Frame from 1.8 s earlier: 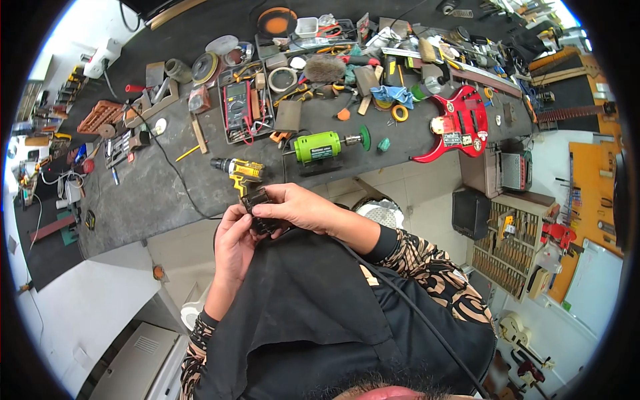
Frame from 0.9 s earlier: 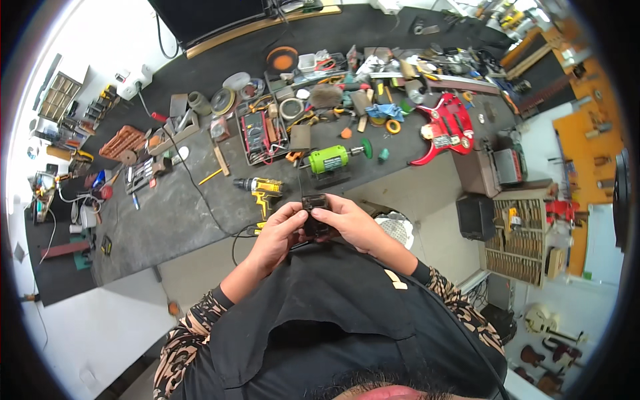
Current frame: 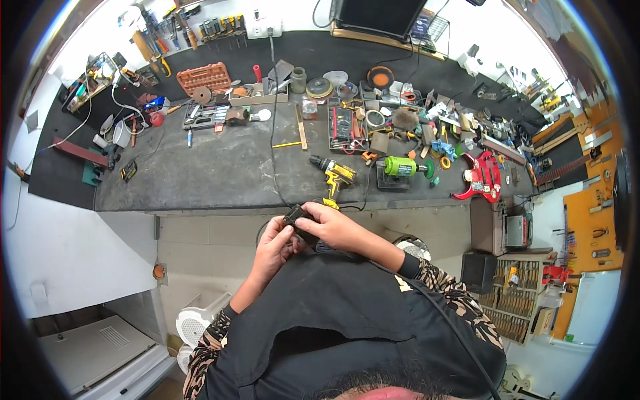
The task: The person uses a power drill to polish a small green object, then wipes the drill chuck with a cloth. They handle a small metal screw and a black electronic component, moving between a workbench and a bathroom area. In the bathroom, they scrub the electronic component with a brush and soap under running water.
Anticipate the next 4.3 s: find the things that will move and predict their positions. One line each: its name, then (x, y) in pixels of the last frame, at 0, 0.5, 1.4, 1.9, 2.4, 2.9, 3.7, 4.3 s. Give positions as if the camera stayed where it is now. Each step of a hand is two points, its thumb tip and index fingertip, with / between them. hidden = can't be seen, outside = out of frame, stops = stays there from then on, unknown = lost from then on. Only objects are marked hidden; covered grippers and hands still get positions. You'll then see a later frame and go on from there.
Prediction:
black metal guitar bridge: (301, 225) (328, 215) (316, 216) (287, 215) (214, 224) (258, 220) (407, 225) (444, 218)
left hand: (286, 225)/(291, 221) (315, 215)/(317, 211) (304, 222)/(299, 211) (274, 220)/(273, 212) (208, 227)/(210, 221) (247, 219)/(250, 213) (402, 221)/(402, 218) (443, 213)/(442, 212)
right hand: (298, 222)/(299, 221) (331, 215)/(329, 211) (337, 224)/(327, 203) (303, 218)/(290, 206) (219, 222)/(214, 213) (260, 219)/(261, 207) (415, 229)/(412, 221) (452, 221)/(450, 214)

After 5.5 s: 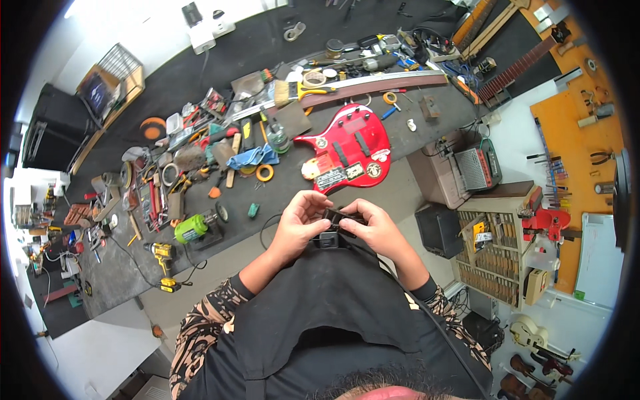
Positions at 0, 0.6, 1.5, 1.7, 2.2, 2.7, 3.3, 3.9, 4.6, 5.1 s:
black metal guitar bridge: (336, 217) (382, 163) (429, 137) (442, 124) (454, 117) (454, 121) (450, 126) (449, 127) (438, 141) (384, 210)
left hand: (330, 222)/(324, 201) (379, 163)/(366, 150) (423, 131)/(414, 122) (435, 122)/(426, 114) (451, 114)/(443, 104) (450, 119)/(443, 110) (446, 125)/(436, 116) (444, 126)/(435, 119) (434, 142)/(424, 136) (380, 212)/(370, 211)
right hand: (342, 221)/(342, 217) (384, 157)/(370, 142) (426, 125)/(428, 135) (438, 111)/(440, 123) (447, 107)/(450, 120) (447, 113)/(450, 125) (443, 119)/(448, 127) (442, 121)/(448, 128) (434, 135)/(438, 141) (383, 205)/(390, 203)

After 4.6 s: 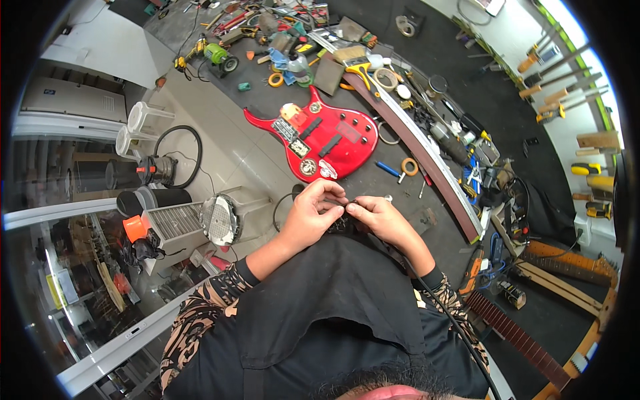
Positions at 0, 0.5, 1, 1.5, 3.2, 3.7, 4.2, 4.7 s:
black metal guitar bridge: (345, 215) (249, 172) (207, 140) (205, 98) (196, 75) (192, 76) stops
blue cloth: (287, 65) (287, 65) (287, 65) (285, 60) (264, 39) stops
gray-brown sanding sponge: hidden (279, 43) (279, 43) (279, 43) (279, 43) (278, 41) (271, 29) (253, 44)
fluffy duster with red and black handle: (271, 25) (271, 25) (271, 25) (271, 25) (271, 25) (271, 25) (285, 31) (272, 29)
left hand: (341, 208)/(341, 191) (244, 168)/(246, 161) (202, 134)/(207, 133) (203, 91)/(208, 90) (194, 70)/(201, 71) (190, 72)/(197, 73) stops
right hand: (348, 206)/(352, 219) (250, 168)/(260, 178) (289, 104)/(286, 105) (279, 72)/(280, 63) (296, 53)/(306, 52) (287, 41)/(302, 43) (284, 42)/(296, 43) (271, 37)/(274, 29)

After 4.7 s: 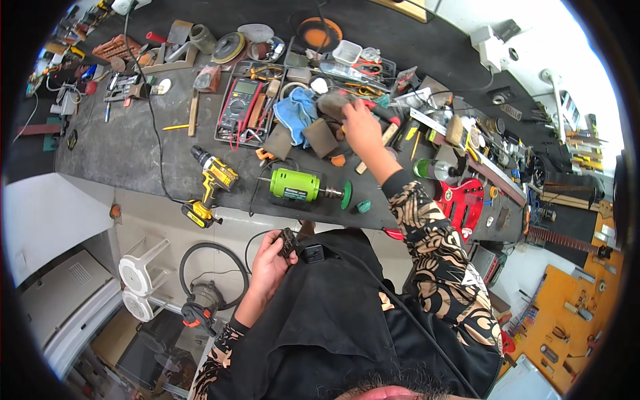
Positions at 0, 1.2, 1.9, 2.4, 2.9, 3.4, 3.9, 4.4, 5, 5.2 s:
black metal guitar bridge: (287, 242) (284, 241) (280, 241) (277, 242) (261, 217) (283, 199) (216, 195) (144, 249) (138, 272) (118, 265)
wooden wire brush: (193, 114) (193, 114) (193, 114) (193, 114) (193, 114) (191, 101) (164, 116) (126, 265) (121, 300) (106, 296)
blue cloth: (296, 113) (292, 106) (291, 57) (264, 48) stops
gray-brown sanding sponge: (321, 138) (307, 121) (303, 78) (269, 66) stops
gray-brown sanding sponge: (278, 142) (278, 142) (278, 142) (284, 135) (291, 64) stops
left hand: (279, 239)/(283, 231) (276, 238)/(280, 232) (272, 237)/(277, 232) (269, 239)/(274, 233) (263, 220)/(258, 206) (201, 117)/(188, 112) (161, 137)/(162, 134) (116, 268)/(127, 270) (114, 304)/(121, 307) (103, 301)/(110, 303)
right hand: (346, 120)/(348, 109) (309, 135)/(299, 108) (293, 83)/(306, 52) (304, 145)/(277, 124) (272, 170)/(272, 146) (281, 189)/(277, 193) (221, 175)/(210, 194) (138, 235)/(133, 246) (125, 259)/(131, 278) (107, 256)/(114, 272)

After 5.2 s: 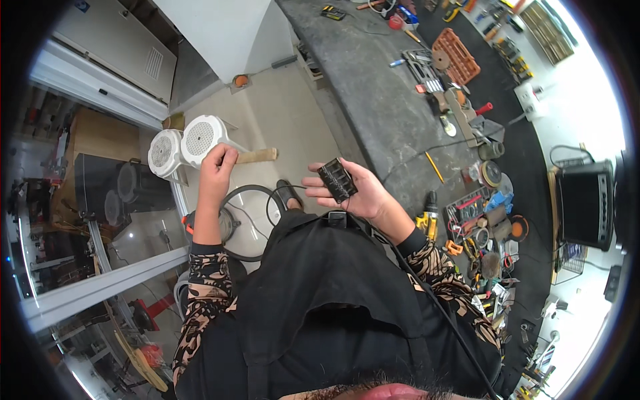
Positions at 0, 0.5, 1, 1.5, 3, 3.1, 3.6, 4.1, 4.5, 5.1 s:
black metal guitar bridge: (337, 180) (262, 101) (179, 55) (153, 54) (161, 30) (164, 29) (154, 38) outside outside outside
wooden wire brush: (250, 157) (201, 91) (163, 61) (139, 63) (164, 23) (168, 23) (158, 32) outside outside outside
left hand: (236, 152)/(234, 162) (214, 99)/(215, 107) (182, 56)/(177, 61) (155, 53)/(151, 59) (159, 31)/(159, 32) (160, 31)/(161, 32) (154, 37)/(154, 39) outside/(170, 0) outside outside
right hand: (342, 159)/(311, 168) (259, 82)/(253, 98) (184, 26)/(187, 21) outside outside (168, 8)/(176, 11) (172, 18)/(177, 25) (178, 19)/(183, 25) outside/(177, 3) outside

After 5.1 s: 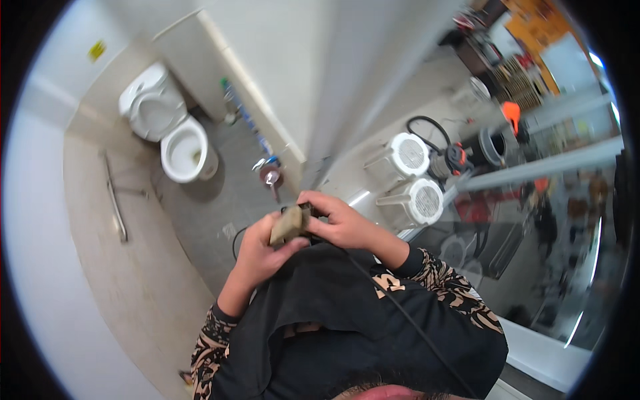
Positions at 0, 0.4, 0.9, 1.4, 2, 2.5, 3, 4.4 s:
black metal guitar bridge: (305, 217) (412, 168) (435, 140) (427, 106) (430, 53) (445, 45) (474, 49) (486, 30)
wooden wire brush: (288, 226) (405, 147) (426, 109) (428, 79) (428, 37) (441, 28) (471, 37) (485, 25)
left hand: (305, 242)/(293, 220) (410, 169)/(398, 168) (421, 124)/(417, 127) (425, 89)/(423, 91) (427, 40)/(425, 45) (442, 32)/(438, 35) (471, 40)/(468, 40) (488, 29)/(486, 29)
right hand: (301, 220)/(296, 211) (416, 155)/(404, 158) (432, 131)/(427, 133) (426, 101)/(422, 103) (428, 48)/(425, 50) (444, 40)/(442, 42) (472, 45)/(471, 47) (487, 30)/(485, 29)

